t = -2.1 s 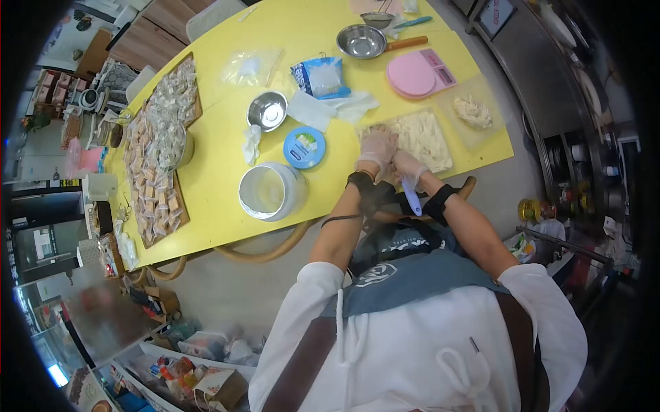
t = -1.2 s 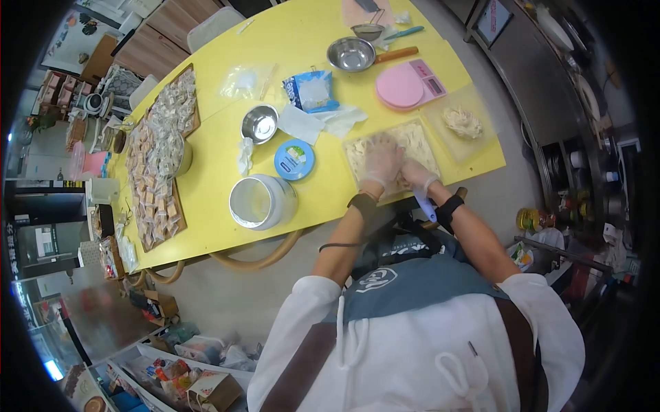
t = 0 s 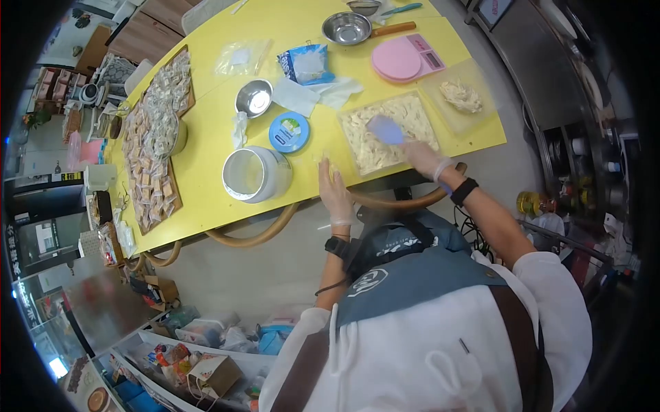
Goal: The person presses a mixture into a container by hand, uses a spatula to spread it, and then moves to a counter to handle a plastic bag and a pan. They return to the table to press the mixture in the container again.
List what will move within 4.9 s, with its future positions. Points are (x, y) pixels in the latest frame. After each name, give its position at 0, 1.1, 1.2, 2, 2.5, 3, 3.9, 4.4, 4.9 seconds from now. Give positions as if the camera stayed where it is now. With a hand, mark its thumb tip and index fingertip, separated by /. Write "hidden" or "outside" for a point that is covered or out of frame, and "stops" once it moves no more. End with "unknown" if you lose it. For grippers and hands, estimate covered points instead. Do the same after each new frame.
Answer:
purple silicone spatula: (400, 140) (431, 150) (437, 142) (520, 113) (523, 119) (471, 85) (466, 83) (461, 102) (456, 56)
clear plastic container: (461, 99) (461, 99) (461, 99) (461, 99) (461, 99) (461, 99) (465, 90) (468, 88) (464, 102)
small lump of nougat mixture: (461, 97) (461, 97) (461, 97) (461, 97) (461, 97) (461, 97) (469, 89) (452, 94) (446, 97)
left hand: (337, 171)/(326, 159) (403, 171)/(403, 147) (399, 168)/(402, 148) (404, 120)/(388, 103) (406, 120)/(388, 107) (466, 122)/(454, 107) (447, 122)/(438, 123) (465, 103)/(442, 106) (467, 97)/(450, 83)
right hand: (405, 155)/(406, 155) (431, 156)/(431, 156) (438, 148)/(437, 148) (531, 110)/(528, 123) (530, 116)/(527, 125) (480, 96)/(478, 88) (478, 84)/(469, 87) (468, 101)/(464, 102) (473, 59)/(465, 52)

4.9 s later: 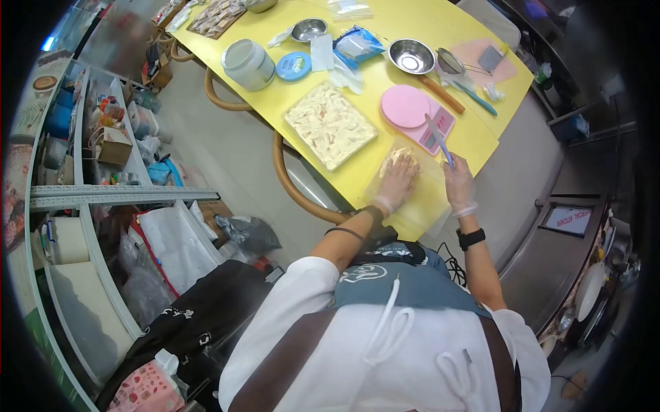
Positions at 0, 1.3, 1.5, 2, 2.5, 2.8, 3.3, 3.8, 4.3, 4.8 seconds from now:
purple silicone spatula: (447, 153) (414, 53) (420, 61) stops
clear plastic container: (410, 190) (419, 185) (414, 187) (417, 184) (417, 184) (418, 179) (418, 179) (420, 182) (421, 182) (422, 177)
left hand: (414, 187)/(414, 162) (404, 190)/(399, 166) (404, 190)/(399, 166) (392, 165)/(384, 147) (399, 156)/(392, 140) (400, 146)/(395, 136) (396, 146)/(395, 135) (399, 144)/(395, 138) (409, 152)/(402, 142) (400, 148)/(394, 136)
right hand: (447, 164)/(450, 155) (415, 53)/(414, 41) (415, 115)/(414, 104) (403, 170)/(414, 152) (404, 159)/(409, 157) (406, 154)/(410, 156) (415, 172)/(421, 163) (403, 158)/(407, 157) (412, 167)/(412, 181) (414, 159)/(414, 173)

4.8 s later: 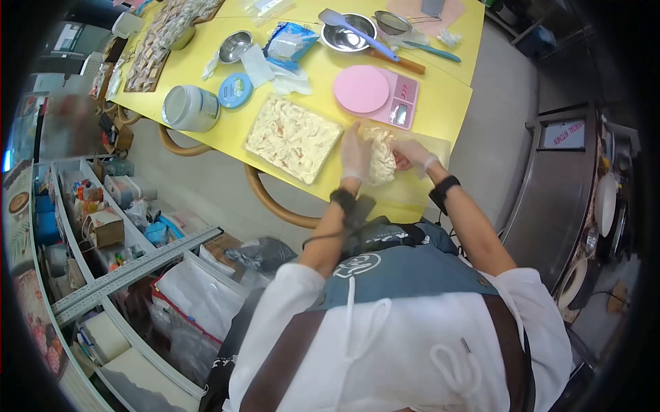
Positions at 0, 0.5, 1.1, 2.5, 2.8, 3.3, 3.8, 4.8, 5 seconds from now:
left hand: (370, 138)/(360, 127) (373, 172)/(355, 158) (361, 174)/(350, 159) (370, 178)/(358, 155) (370, 180)/(361, 155) (381, 193)/(369, 167) (375, 175)/(367, 154) (381, 153)/(383, 132) (386, 153)/(386, 130)
right hand: (388, 143)/(394, 156) (377, 179)/(386, 178) (367, 172)/(372, 165) (371, 179)/(364, 156) (372, 179)/(365, 153) (378, 174)/(367, 149) (388, 153)/(388, 128) (386, 167)/(394, 167) (385, 171)/(390, 177)

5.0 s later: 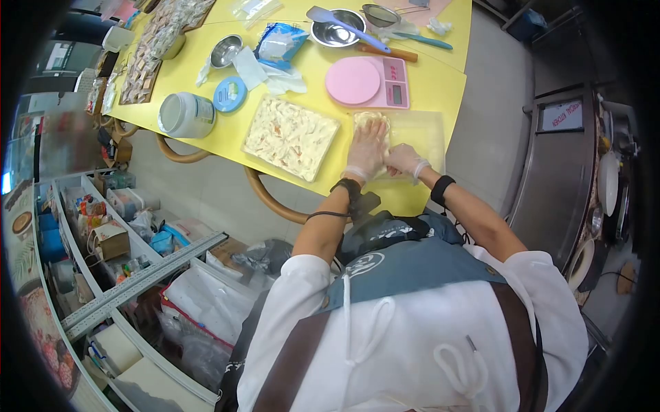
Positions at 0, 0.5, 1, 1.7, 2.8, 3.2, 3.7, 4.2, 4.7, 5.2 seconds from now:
small lump of nougat mixture: (372, 140) (372, 141) (378, 150) (368, 139) (373, 146) (372, 152) (376, 151) (381, 151) (378, 143) (379, 143)
left hand: (385, 145)/(383, 122) (387, 145)/(383, 121) (384, 146)/(375, 124) (392, 162)/(384, 138) (359, 131)/(353, 117) (358, 127)/(355, 116) (363, 123)/(361, 118) (373, 128)/(365, 117) (392, 153)/(384, 129) (394, 151)/(387, 128)
right hand: (385, 163)/(390, 169) (382, 175)/(389, 175) (420, 151)/(419, 149) (379, 132)/(378, 120) (370, 151)/(365, 130) (384, 138)/(379, 125) (383, 132)/(386, 132) (395, 126)/(399, 119) stops

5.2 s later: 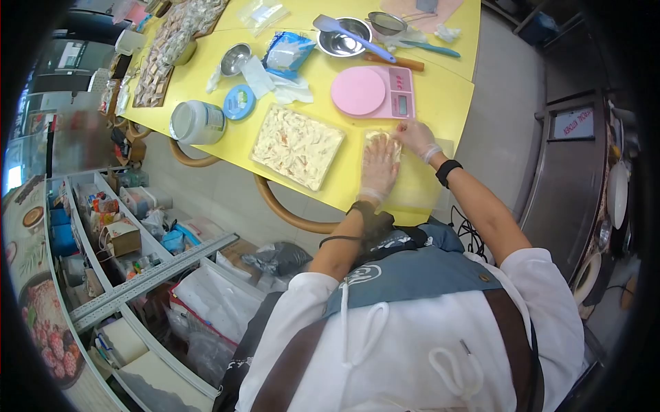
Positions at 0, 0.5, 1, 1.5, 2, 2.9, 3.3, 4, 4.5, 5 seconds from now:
small lump of nougat mixture: (383, 154) (384, 156) (385, 160) (384, 161) (380, 158) (376, 166) stops
left hand: (398, 163)/(391, 139) (397, 159)/(380, 137) (391, 158)/(387, 136) (391, 158)/(390, 138) (390, 179)/(388, 154) (373, 203)/(381, 195) (368, 192)/(376, 178) (375, 178)/(378, 169) (385, 169)/(384, 159) (387, 169)/(384, 158)
right hand: (396, 135)/(402, 134) (388, 136)/(401, 132) (412, 158)/(413, 146) (411, 153)/(410, 144) (393, 176)/(393, 169) (391, 188)/(395, 191) (388, 180)/(394, 188) (389, 183)/(396, 190) (389, 196)/(395, 194) (396, 192)/(395, 188)

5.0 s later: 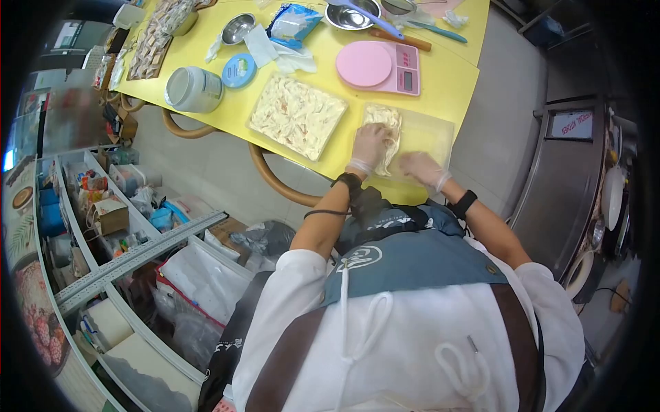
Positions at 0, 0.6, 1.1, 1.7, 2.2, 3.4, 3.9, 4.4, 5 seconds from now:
purple silicone spatula: (367, 14) (367, 14) (367, 14) (367, 14) (367, 14) (398, 79) (407, 172) (402, 172) (401, 156)
left hand: (390, 143)/(387, 132) (396, 168)/(390, 139) (363, 158)/(353, 135) (374, 168)/(359, 132) (341, 168)/(328, 148) (354, 168)/(349, 170) (351, 164)/(348, 161) (356, 157)/(350, 160) (349, 152)/(344, 145)
right hand: (398, 167)/(397, 162) (393, 145)/(397, 145) (390, 157)/(408, 162) (392, 173)/(402, 169) (352, 157)/(355, 123) (415, 100)/(416, 92) (429, 182)/(435, 175) (417, 181)/(430, 178) (411, 159)/(432, 171)

